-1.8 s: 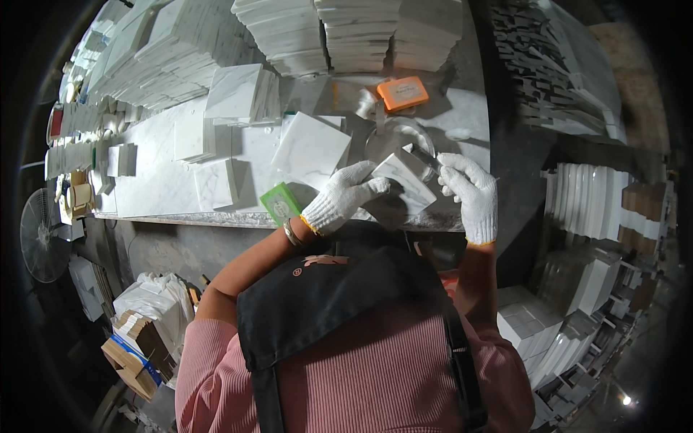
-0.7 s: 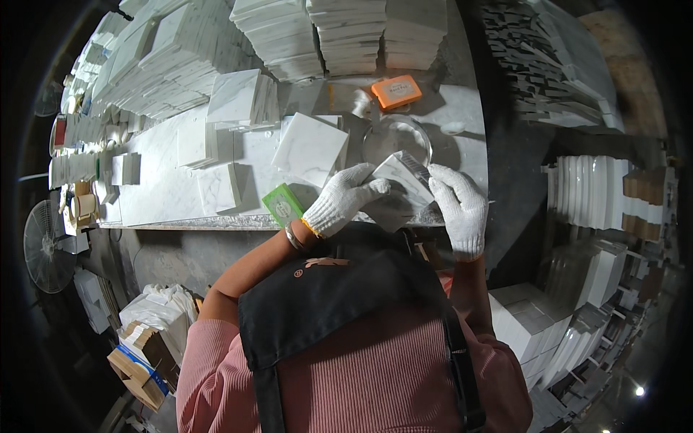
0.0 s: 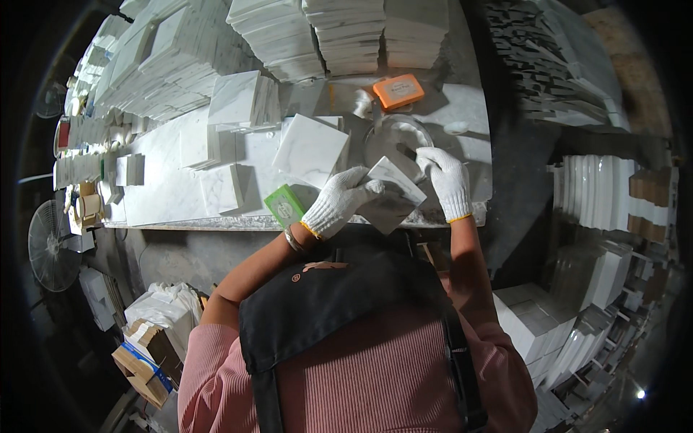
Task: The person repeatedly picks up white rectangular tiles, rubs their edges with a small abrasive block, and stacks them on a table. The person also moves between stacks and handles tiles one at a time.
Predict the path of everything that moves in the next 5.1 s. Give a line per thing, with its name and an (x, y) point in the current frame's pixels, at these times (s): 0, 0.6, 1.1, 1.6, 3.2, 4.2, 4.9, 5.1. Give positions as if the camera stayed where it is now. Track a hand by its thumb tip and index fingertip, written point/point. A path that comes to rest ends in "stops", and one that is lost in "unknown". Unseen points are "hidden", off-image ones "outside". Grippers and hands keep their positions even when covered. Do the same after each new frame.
small white marble tile: (389, 194) (393, 189) (395, 189) (395, 190) (393, 194) (403, 193) stops
flat metal spatula blade: (408, 153) (419, 161) (416, 163) (420, 168) (413, 158) (428, 169) stops
small white glue bottle: (457, 128) (457, 128) (457, 128) (457, 128) (457, 128) (460, 169) (454, 176) (454, 175)
right hand: (424, 160)/(421, 150) (440, 175)/(437, 161) (438, 178)/(436, 162) (443, 181)/(439, 168) (431, 168)/(429, 157) (455, 181)/(458, 156) (448, 185)/(448, 166) (447, 186)/(449, 167)

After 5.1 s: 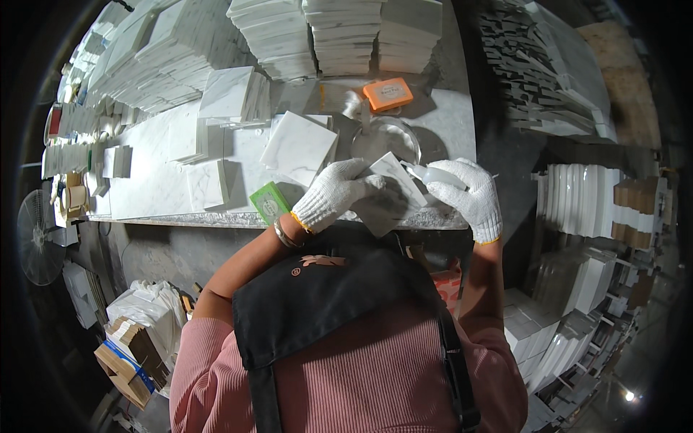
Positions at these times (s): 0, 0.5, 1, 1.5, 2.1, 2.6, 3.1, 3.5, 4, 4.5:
small white marble tile: (388, 193) (388, 193) (387, 195) (388, 195) (389, 195) (386, 192) (382, 188) (378, 183) (370, 183) (363, 188)
flat metal spatula blade: (414, 171) (414, 171) (414, 171) (414, 171) (414, 171) (414, 171) (414, 171) (414, 171) (409, 167) (405, 160)
small white glue bottle: (440, 176) (438, 177) (438, 175) (436, 172) (433, 168) (450, 132) (432, 123) stops
left hand: (378, 182)/(375, 180) (376, 183)/(372, 181) (376, 184)/(373, 181) (378, 185)/(373, 181) (377, 187)/(373, 180) (378, 182)/(370, 183) (372, 182)/(373, 174) (372, 177)/(373, 166) (365, 182)/(365, 170) (363, 183)/(360, 170)
right hand: (433, 187)/(434, 169) (432, 187)/(434, 170) (433, 186)/(433, 167) (431, 183)/(432, 166) (428, 181)/(429, 164) (447, 137)/(450, 129) (443, 145)/(451, 129) (440, 195)/(441, 185) (415, 168)/(415, 160) (419, 167)/(417, 158)

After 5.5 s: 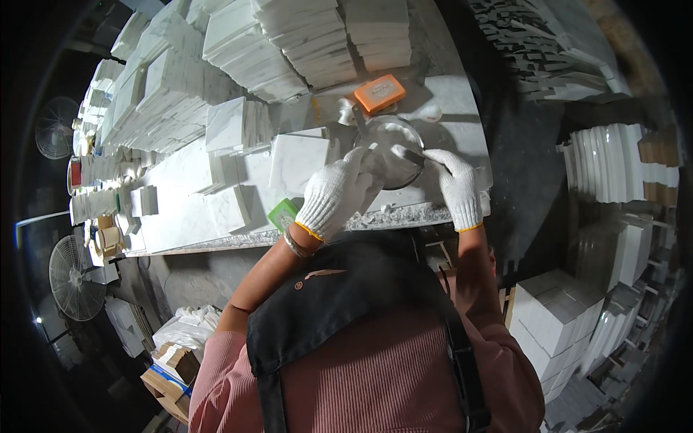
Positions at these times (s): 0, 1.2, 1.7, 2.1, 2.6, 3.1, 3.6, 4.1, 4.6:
small white marble tile: (364, 182) (309, 174) (319, 169) (323, 173) (322, 172) (322, 175) (321, 174) (322, 170) (309, 191)
flat metal spatula blade: (407, 155) (416, 172) stops
small metal scraper blade: (360, 119) (360, 119) (360, 119) (367, 123) (336, 137) (336, 142) (325, 158) (325, 166) hidden
left hand: (368, 178)/(361, 153) (309, 160)/(326, 144) (307, 204)/(312, 144) (314, 206)/(323, 136) (314, 204)/(319, 137) (313, 202)/(319, 138) (314, 203)/(319, 138) (314, 202)/(320, 136) (307, 198)/(316, 142)
right hand: (430, 160)/(429, 150) (368, 212)/(372, 203) (387, 129)/(394, 113) (379, 121)/(384, 117) (368, 146)/(361, 134) (363, 147)/(353, 137) (352, 177)/(344, 159) (347, 177)/(344, 163) (335, 220)/(333, 206)

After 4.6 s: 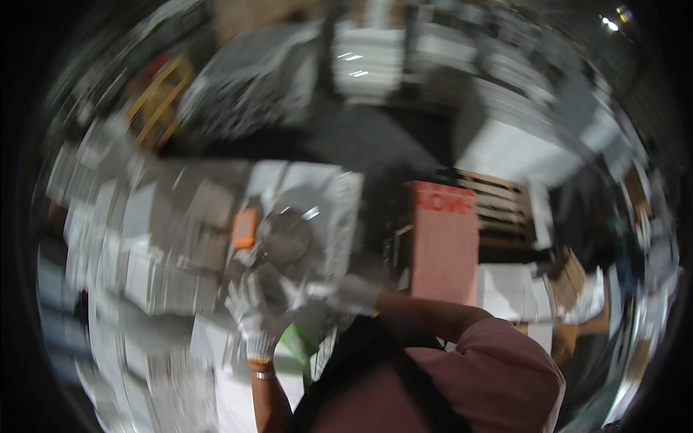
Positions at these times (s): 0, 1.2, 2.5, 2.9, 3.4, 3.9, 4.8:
small white marble tile: (292, 301) (442, 400) (501, 419) (496, 421) (522, 432) (619, 338) (648, 330)
small metal scraper blade: hidden (477, 386) outside outside outside outside (593, 415)
left hand: (299, 308)/(255, 274) (432, 425)/(449, 377) (492, 424)/(505, 416) (492, 422)/(501, 417) (525, 427)/(529, 424) (624, 334)/(623, 327) (650, 326)/(651, 324)
right hand: (327, 295)/(316, 294) (461, 395)/(449, 376) outside outside outside outside (591, 418)/(592, 415)

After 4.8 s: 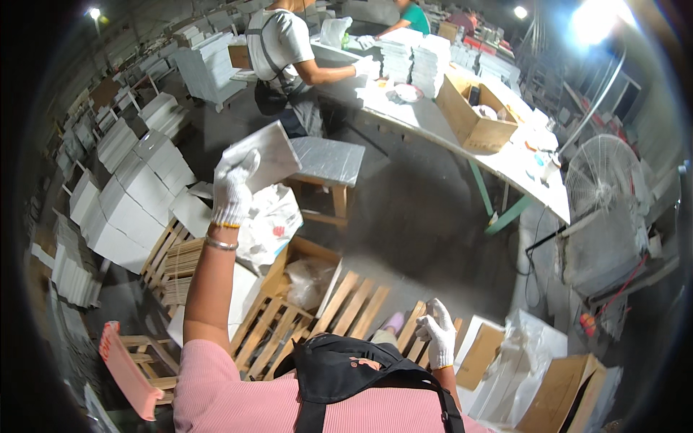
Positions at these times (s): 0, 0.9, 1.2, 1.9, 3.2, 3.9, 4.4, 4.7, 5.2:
small white marble tile: (265, 157) (354, 123) (356, 96) (369, 77) (368, 89) (368, 118) (374, 119) (376, 119) (375, 107)
small metal scraper blade: (430, 309) (467, 191) (436, 145) (398, 63) (387, 63) (394, 59) (409, 49) (417, 44) (429, 37)
left hand: (250, 157)/(253, 147) (348, 120)/(348, 120) (353, 94)/(350, 91) (367, 77)/(361, 75) (369, 88)/(361, 89) (371, 118)/(366, 118) (377, 114)/(365, 124) (379, 115)/(369, 122) (377, 99)/(370, 107)
right hand: (429, 318)/(436, 302) (466, 196)/(467, 189) (438, 148)/(439, 145) (403, 66)/(397, 65) (392, 66)/(386, 60) (402, 65)/(396, 59) (416, 56)/(415, 54) (423, 55)/(422, 52) (428, 40)/(426, 36)

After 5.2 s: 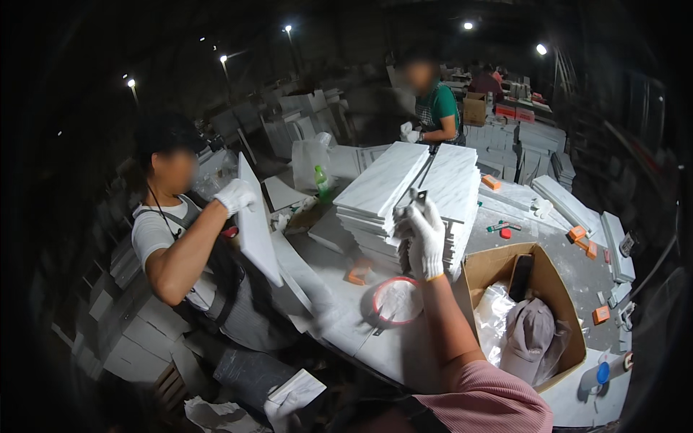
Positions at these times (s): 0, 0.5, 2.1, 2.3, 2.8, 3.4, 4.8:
small white marble tile: (298, 392) (299, 385) (305, 396) (307, 403) (307, 410) (308, 411) outside
left hand: (297, 384)/(297, 381) (295, 381)/(297, 378) (306, 391)/(307, 384) (308, 395)/(309, 389) (309, 403)/(311, 394) (313, 405)/(312, 398) outside
right hand: (415, 208)/(413, 194) (368, 233)/(367, 188) (304, 376)/(301, 369) (306, 378)/(303, 370) (305, 387)/(301, 379) (306, 389)/(301, 381) (304, 418)/(300, 413)

